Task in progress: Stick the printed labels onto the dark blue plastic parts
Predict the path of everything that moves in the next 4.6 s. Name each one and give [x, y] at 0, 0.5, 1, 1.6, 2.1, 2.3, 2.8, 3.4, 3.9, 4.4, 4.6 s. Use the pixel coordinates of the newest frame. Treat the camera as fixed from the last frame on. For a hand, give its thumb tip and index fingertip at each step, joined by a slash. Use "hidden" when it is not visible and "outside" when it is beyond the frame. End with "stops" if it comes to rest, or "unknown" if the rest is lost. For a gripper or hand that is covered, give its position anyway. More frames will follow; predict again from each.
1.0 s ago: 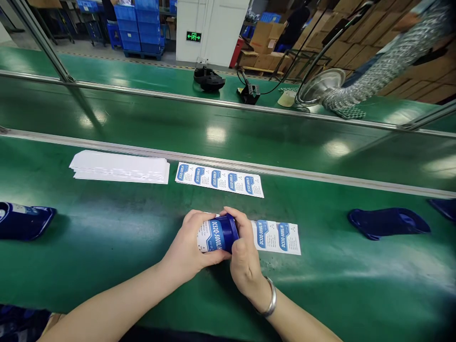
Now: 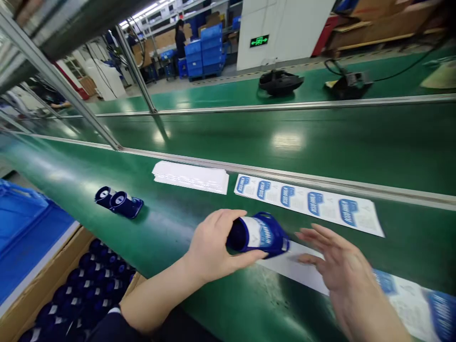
dark blue plastic part: [258, 236] [136, 210] hidden hidden [131, 205] stops
dark blue plastic part: hidden hidden hidden hidden [364, 252] [276, 233] [256, 235] [258, 234] [265, 235] [267, 238] [268, 238]
blue and white printed label: [398, 294] [398, 294] [385, 279] hidden outside [304, 232] [328, 256] [317, 255] [309, 256] stops
left hand: [263, 256]/[245, 214] [143, 204]/[129, 194] [222, 218]/[220, 189] [311, 283]/[333, 247] [311, 235]/[341, 240] [277, 220]/[292, 225] [256, 222]/[269, 226] [260, 224]/[258, 207] [274, 232]/[259, 206] [274, 236]/[259, 209] [275, 236]/[259, 208]
right hand: [337, 248]/[310, 224] [333, 244]/[314, 227] [376, 262]/[374, 247] unknown

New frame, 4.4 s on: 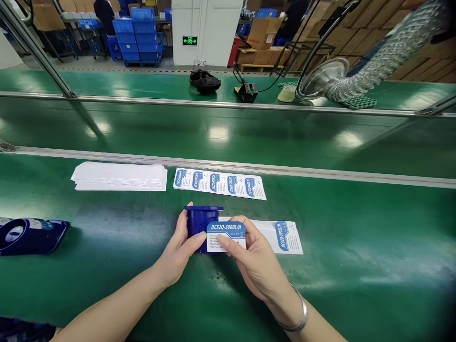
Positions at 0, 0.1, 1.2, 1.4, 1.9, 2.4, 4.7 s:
left hand: [202, 229]/[194, 204] [202, 229]/[194, 203] [203, 229]/[195, 206] [203, 229]/[195, 206] [208, 237]/[195, 206] [211, 239]/[193, 206] unknown

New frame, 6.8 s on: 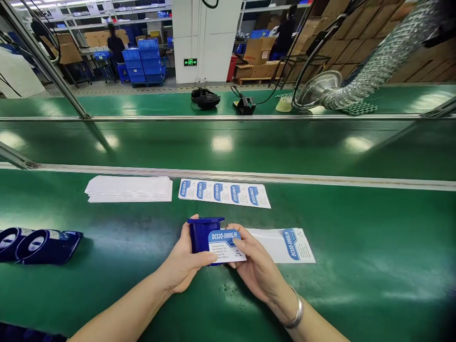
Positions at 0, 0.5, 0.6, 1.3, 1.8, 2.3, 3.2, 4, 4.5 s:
dark blue plastic part: [206, 239] [203, 234] [200, 232] [204, 234] [206, 236] [207, 247] [223, 256] [203, 230] [192, 226]
blue and white printed label: [227, 246] [223, 238] [219, 235] [223, 244] [225, 249] [219, 257] [219, 260] [202, 236] [201, 236]
left hand: [218, 254]/[200, 216] [208, 235]/[204, 214] [202, 228]/[204, 218] [213, 242]/[206, 223] [213, 246]/[204, 221] [208, 253]/[203, 232] [209, 235]/[241, 259] [189, 221]/[210, 222] [188, 237]/[187, 210]
right hand: [235, 236]/[228, 233] [237, 234]/[229, 230] [238, 232]/[229, 229] [240, 234]/[246, 249] [244, 235]/[254, 258] [238, 237]/[250, 261] [248, 235]/[226, 218] [244, 233]/[235, 229] [241, 239]/[225, 226]

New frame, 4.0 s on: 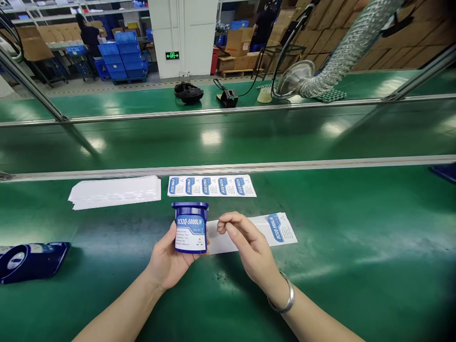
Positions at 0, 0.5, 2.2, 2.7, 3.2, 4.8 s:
dark blue plastic part: [191, 227] [180, 224] [181, 238] [181, 241] [180, 244] hidden
blue and white printed label: [191, 233] [189, 233] [208, 239] [219, 242] [212, 242] [224, 231]
left hand: [176, 220]/[197, 218] [176, 236]/[175, 209] [192, 253]/[175, 211] unknown
right hand: [229, 225]/[221, 222] [226, 231]/[210, 220] [230, 223]/[222, 233] [229, 227]/[222, 236] [223, 225]/[222, 232] [237, 226]/[216, 225]

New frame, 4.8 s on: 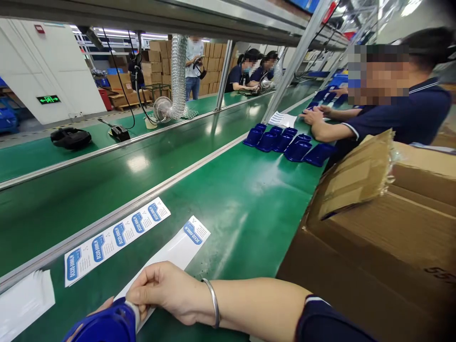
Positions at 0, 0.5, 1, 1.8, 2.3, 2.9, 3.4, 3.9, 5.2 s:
dark blue plastic part: hidden hidden [98, 329] [113, 331] [108, 338] [117, 339] [124, 333] [122, 338] [123, 341]
blue and white printed label: [130, 313] [124, 315] [120, 333] [129, 333] [127, 326] [137, 330] [144, 329] outside [148, 330]
right hand: [130, 305]/[131, 302] [119, 302]/[131, 300] [120, 306]/[133, 299] [137, 316]/[147, 339] [133, 308]/[146, 318] [126, 307]/[129, 305] [134, 314]/[142, 323] [139, 328]/outside [142, 307]/[151, 313]

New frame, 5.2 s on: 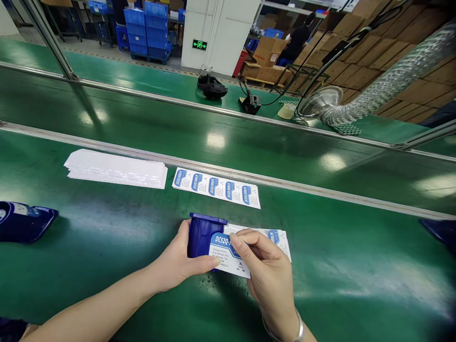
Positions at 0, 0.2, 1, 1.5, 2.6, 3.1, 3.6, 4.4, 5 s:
dark blue plastic part: [207, 240] [207, 241] [206, 238] [204, 237] [203, 233] [202, 238] [205, 247] [214, 254] [216, 246]
blue and white printed label: [229, 255] [230, 255] [224, 252] [221, 249] [222, 242] [217, 247] [210, 257] [210, 258] [212, 245]
left hand: [219, 258]/[209, 227] [219, 258]/[209, 226] [204, 232]/[206, 224] [197, 224]/[203, 221] [207, 237]/[202, 216] [204, 237]/[197, 218] [195, 244]/[195, 224] [206, 228]/[229, 258] [219, 253]/[216, 235]
right hand: [233, 238]/[234, 248] [232, 238]/[233, 246] [251, 248]/[249, 225] [227, 269]/[214, 248] [243, 229]/[247, 250] [244, 231]/[247, 257] [237, 232]/[233, 249] [245, 239]/[219, 216] [236, 229]/[233, 216]

